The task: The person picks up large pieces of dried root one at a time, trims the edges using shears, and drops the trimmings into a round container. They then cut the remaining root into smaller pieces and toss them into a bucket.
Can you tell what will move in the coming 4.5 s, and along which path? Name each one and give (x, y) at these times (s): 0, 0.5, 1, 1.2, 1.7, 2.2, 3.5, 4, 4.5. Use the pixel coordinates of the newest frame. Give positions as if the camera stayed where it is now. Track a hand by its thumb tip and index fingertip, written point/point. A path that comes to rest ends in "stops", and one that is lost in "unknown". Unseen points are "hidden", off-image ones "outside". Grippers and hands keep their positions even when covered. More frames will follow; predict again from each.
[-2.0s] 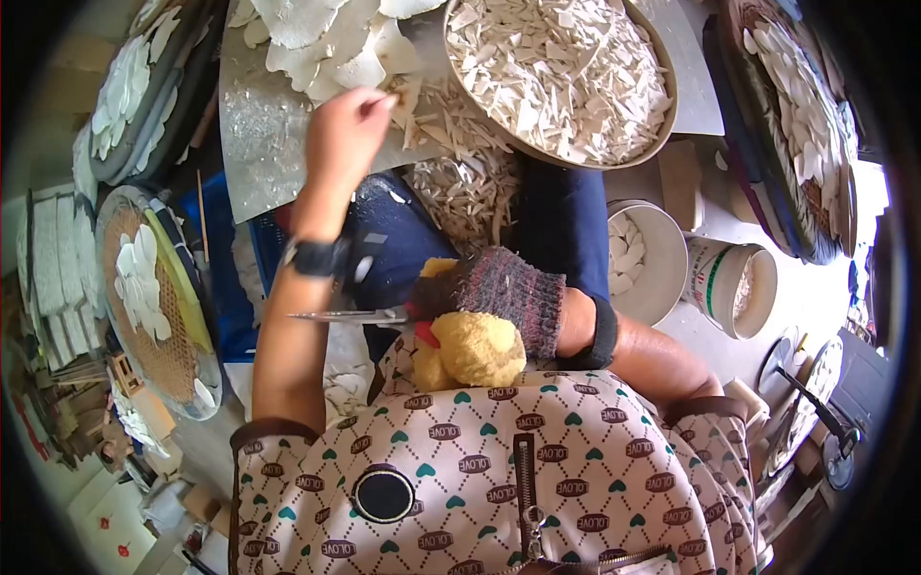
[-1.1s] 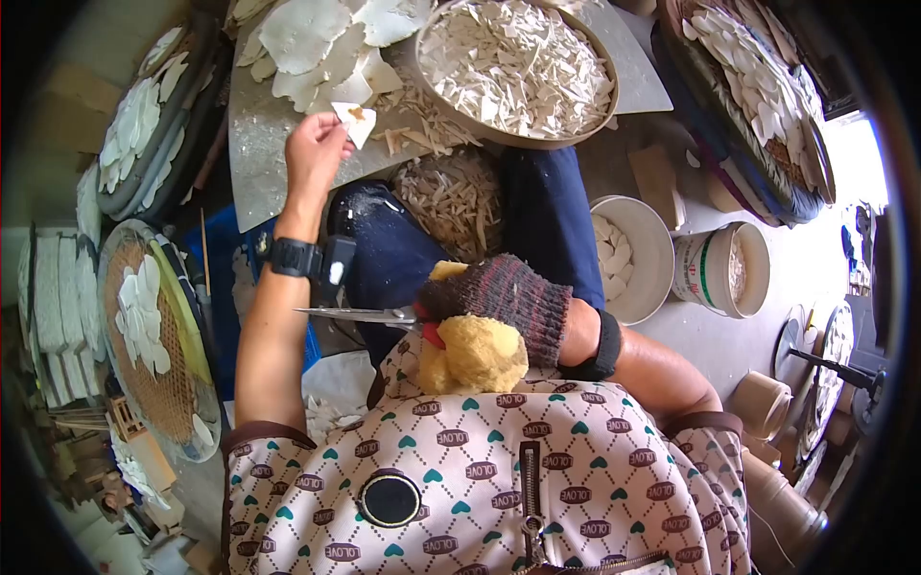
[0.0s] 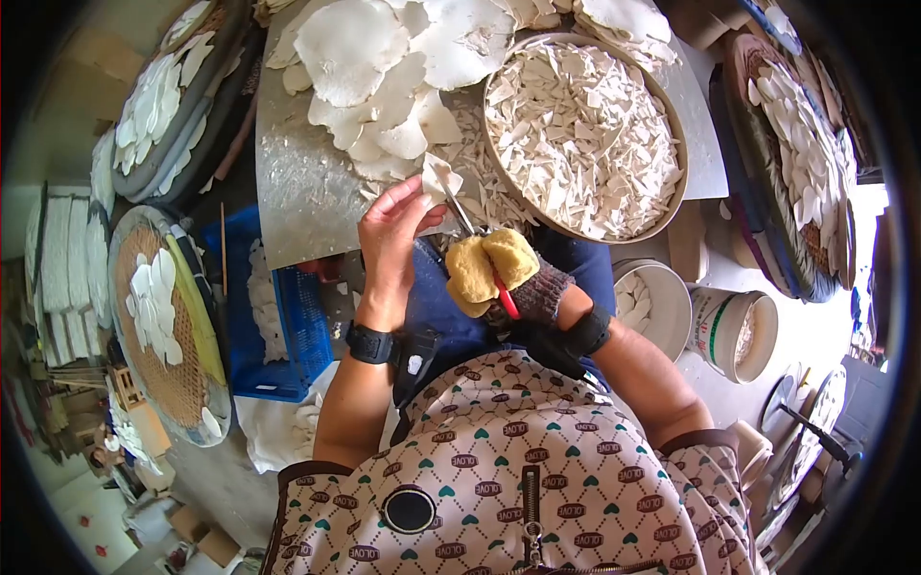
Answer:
shears with yellow padded red handles: (479, 244) (478, 244) (450, 359) (471, 376) (480, 393) (479, 381) (496, 284) (524, 262) (497, 235)
small triangular root piece with brown spot: (439, 178) (433, 194) (397, 191) hidden hidden hidden hidden hidden hidden
small narrow root scrap: hidden hidden hidden (446, 168) (480, 234) hidden hidden hidden hidden
large rounded white root slice: (350, 49) (350, 49) (350, 49) (350, 49) (350, 49) (350, 49) (283, 70) (367, 118) (379, 160)
left hand: (426, 197)/(421, 178) (427, 195)/(426, 183) (394, 202)/(391, 182) (450, 193)/(457, 170) (475, 249)/(469, 245) (479, 262)/(483, 235) (224, 111)/(231, 91) (303, 162)/(300, 127) (358, 213)/(317, 182)
right hand: (469, 288)/(462, 272) (468, 278)/(458, 266) (483, 391)/(460, 354) (503, 400)/(483, 372) (514, 420)/(490, 385) (514, 417)/(484, 374) (501, 313)/(488, 300) (524, 298)/(511, 277) (488, 283)/(471, 252)

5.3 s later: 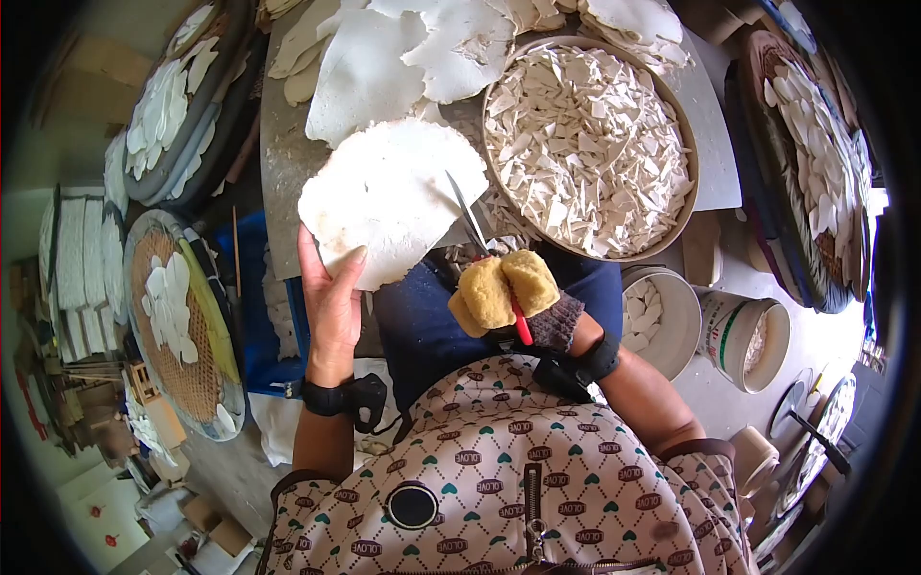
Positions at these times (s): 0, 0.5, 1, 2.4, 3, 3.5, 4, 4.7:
shears with yellow padded red handles: (492, 264) (514, 254) (512, 275) (505, 247) (503, 273) (470, 290) (464, 295) (454, 302)
large rounded white root slice: (389, 200) (400, 183) (368, 201) (381, 194) (342, 210) (302, 351) (300, 325) (350, 256)
left hand: (363, 253)/(318, 211) (374, 239)/(358, 199) (310, 207)/(320, 213) (333, 191)/(333, 172) (308, 265)/(296, 238) (296, 396)/(287, 380) (278, 374)/(271, 357) (312, 288)/(288, 263)
right hand: (504, 281)/(477, 267) (509, 285)/(488, 271) (527, 306)/(500, 285) (495, 284)/(488, 263) (505, 285)/(484, 279) (483, 295)/(478, 300) (464, 325)/(452, 316) (470, 303)/(444, 301)

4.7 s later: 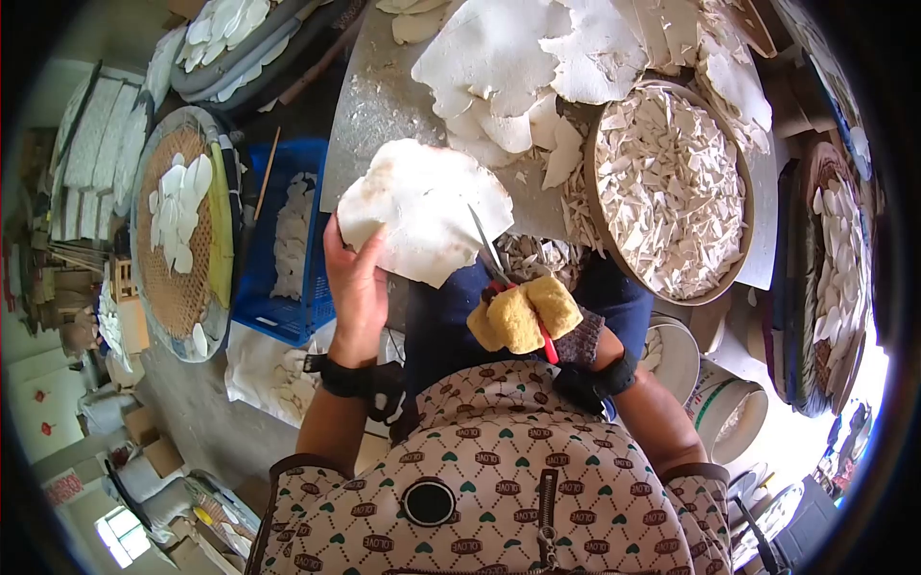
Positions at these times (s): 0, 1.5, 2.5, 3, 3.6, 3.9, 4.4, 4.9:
shears with yellow padded red handles: (509, 290) (536, 277) (556, 265) (552, 261) (525, 275) (535, 303) (597, 308) (592, 274)
large rounded white root slice: (423, 210) (474, 178) (475, 161) (322, 252) hidden hidden hidden hidden
left hand: (385, 229)/(361, 195) (426, 193)/(425, 159) (437, 172)/(445, 180) (307, 274)/(307, 253) (315, 369)/(320, 359) (403, 265)/(403, 249) (524, 168)/(507, 138) (488, 177)/(498, 158)
right hand: (525, 296)/(499, 286) (550, 292)/(525, 280) (574, 274)/(546, 265) (547, 294)/(545, 270) (538, 305)/(527, 291) (537, 330)/(521, 320) (585, 352)/(589, 309) (586, 299)/(578, 286)

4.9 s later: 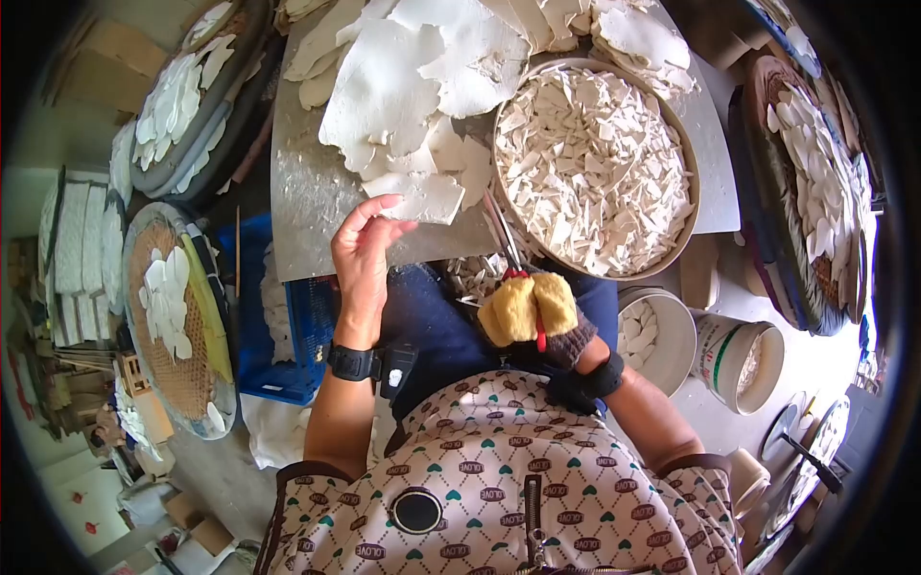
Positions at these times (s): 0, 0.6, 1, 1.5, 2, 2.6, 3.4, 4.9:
shears with yellow padded red handles: (520, 279) (492, 265) (484, 270) (486, 259) (488, 263) (494, 275) (484, 288) (544, 298)
angular white root cut piece: (416, 197) (429, 196) (421, 191) (435, 211) (440, 227) (436, 240) (398, 228) hidden
left hand: (390, 220)/(395, 200) (428, 208)/(392, 179) (422, 200)/(388, 169) (436, 219)/(416, 183) (440, 234)/(428, 195) (429, 246)/(430, 212) (387, 225)/(364, 202) (400, 215)/(406, 196)
right hand: (520, 305)/(509, 294) (488, 280)/(473, 272) (471, 304)/(460, 285) (470, 303)/(463, 279) (472, 307)/(467, 285) (481, 295)/(473, 294) (473, 331)/(463, 311) (530, 342)/(525, 315)

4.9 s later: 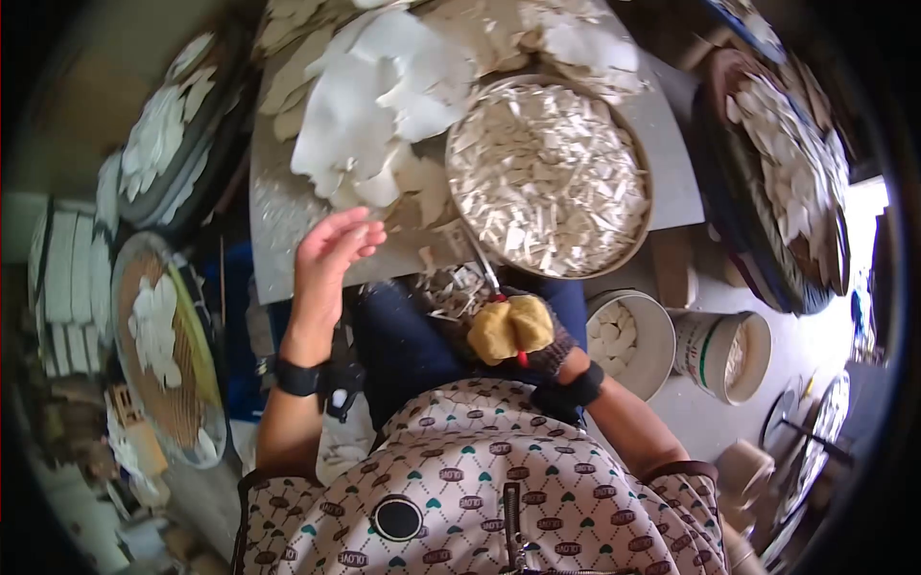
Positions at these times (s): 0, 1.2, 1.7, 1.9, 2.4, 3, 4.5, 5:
shears with yellow padded red handles: (501, 300) (485, 289) (477, 270) (491, 269) (505, 281) (430, 284) (441, 285) (443, 291)
small irregular white root piece: (430, 190) (420, 225) (436, 241) (437, 217) (460, 208) (379, 238) (364, 204) (393, 230)
left hand: (360, 230)/(366, 214) (410, 225)/(389, 210) (424, 250)/(417, 228) (423, 223)/(407, 201) (450, 200)/(449, 181) (376, 231)/(377, 210) (355, 207)/(357, 199) (388, 233)/(385, 226)
right hand: (491, 342)/(484, 318) (480, 326)/(466, 305) (462, 307)/(453, 284) (479, 308)/(470, 285) (487, 327)/(482, 305) (421, 318)/(412, 311) (440, 319)/(424, 305) (438, 336)/(426, 314)

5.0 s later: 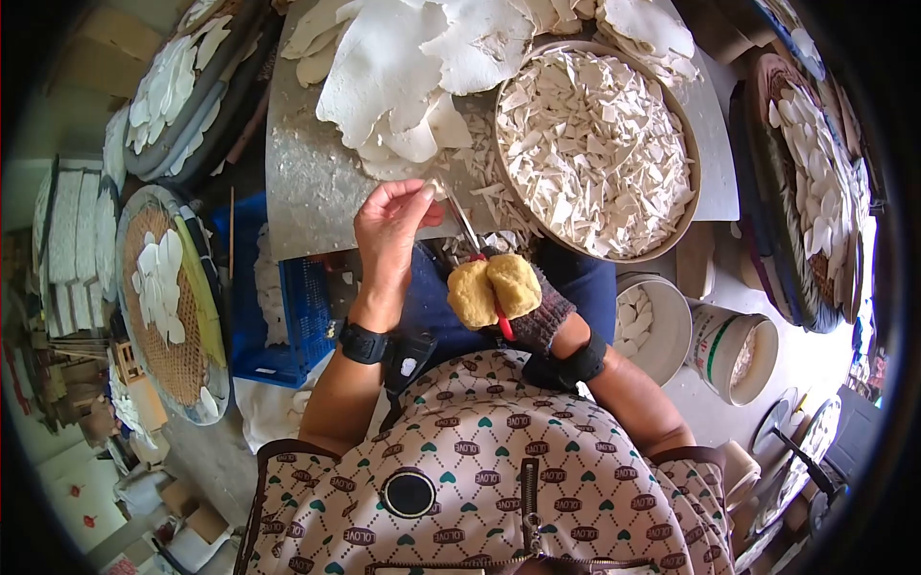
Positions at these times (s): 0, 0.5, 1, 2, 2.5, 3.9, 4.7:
shears with yellow padded red handles: (482, 262) (484, 264) (505, 301) (489, 289) (514, 281) (513, 265) (508, 249)
large jagged white root sheet: (377, 69) (377, 69) (377, 69) (390, 70) (345, 43) (417, 166) (420, 173)
left hand: (428, 193)/(424, 185) (433, 198)/(429, 190) (494, 135)/(502, 97) (391, 142)/(355, 74) (327, 89)/(322, 64) (358, 229)/(354, 203) (376, 201)/(353, 173)
right hand: (474, 310)/(461, 285) (478, 307)/(471, 284) (482, 327)/(482, 311) (490, 321)/(479, 294) (504, 305)/(494, 285) (530, 296)/(502, 276) (505, 286)/(486, 270)

